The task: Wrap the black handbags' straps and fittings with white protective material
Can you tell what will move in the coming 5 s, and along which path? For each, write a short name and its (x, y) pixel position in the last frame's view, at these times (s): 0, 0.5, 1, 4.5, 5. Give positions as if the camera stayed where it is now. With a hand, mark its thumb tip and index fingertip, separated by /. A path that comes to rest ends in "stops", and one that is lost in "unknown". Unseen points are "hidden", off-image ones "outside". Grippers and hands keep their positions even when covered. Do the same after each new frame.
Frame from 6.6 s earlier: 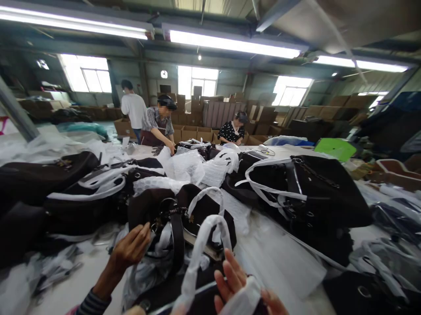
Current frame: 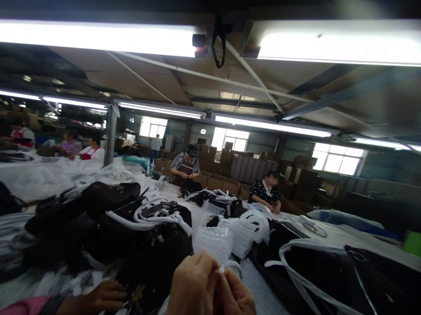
white protective wrapping strip: (222, 270) (212, 274) (215, 281) hidden hidden
left hand: (211, 268)/(214, 281) (203, 280)/(210, 279) (203, 275)/(210, 288) unknown

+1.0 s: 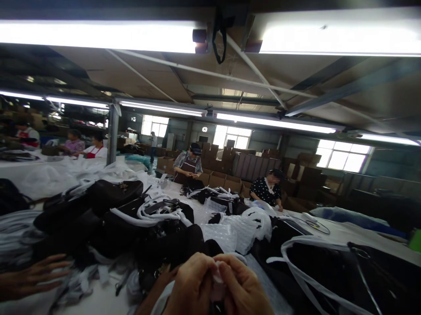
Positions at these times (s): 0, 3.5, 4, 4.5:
black handbag with gold emblem: (168, 247) (168, 247) (168, 247) (173, 263)

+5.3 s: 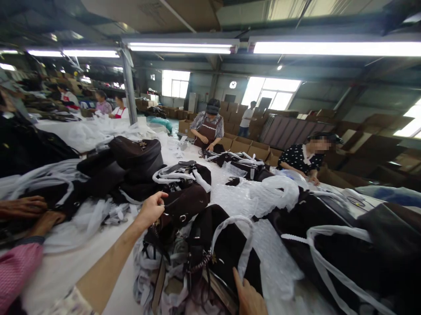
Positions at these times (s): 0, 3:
black handbag with gold emblem: (182, 208) (177, 235)
black handbag with beige lining: (225, 254) outside
left hand: (159, 209)/(167, 198) (199, 294)/(213, 262)
right hand: (252, 303)/(234, 273) outside

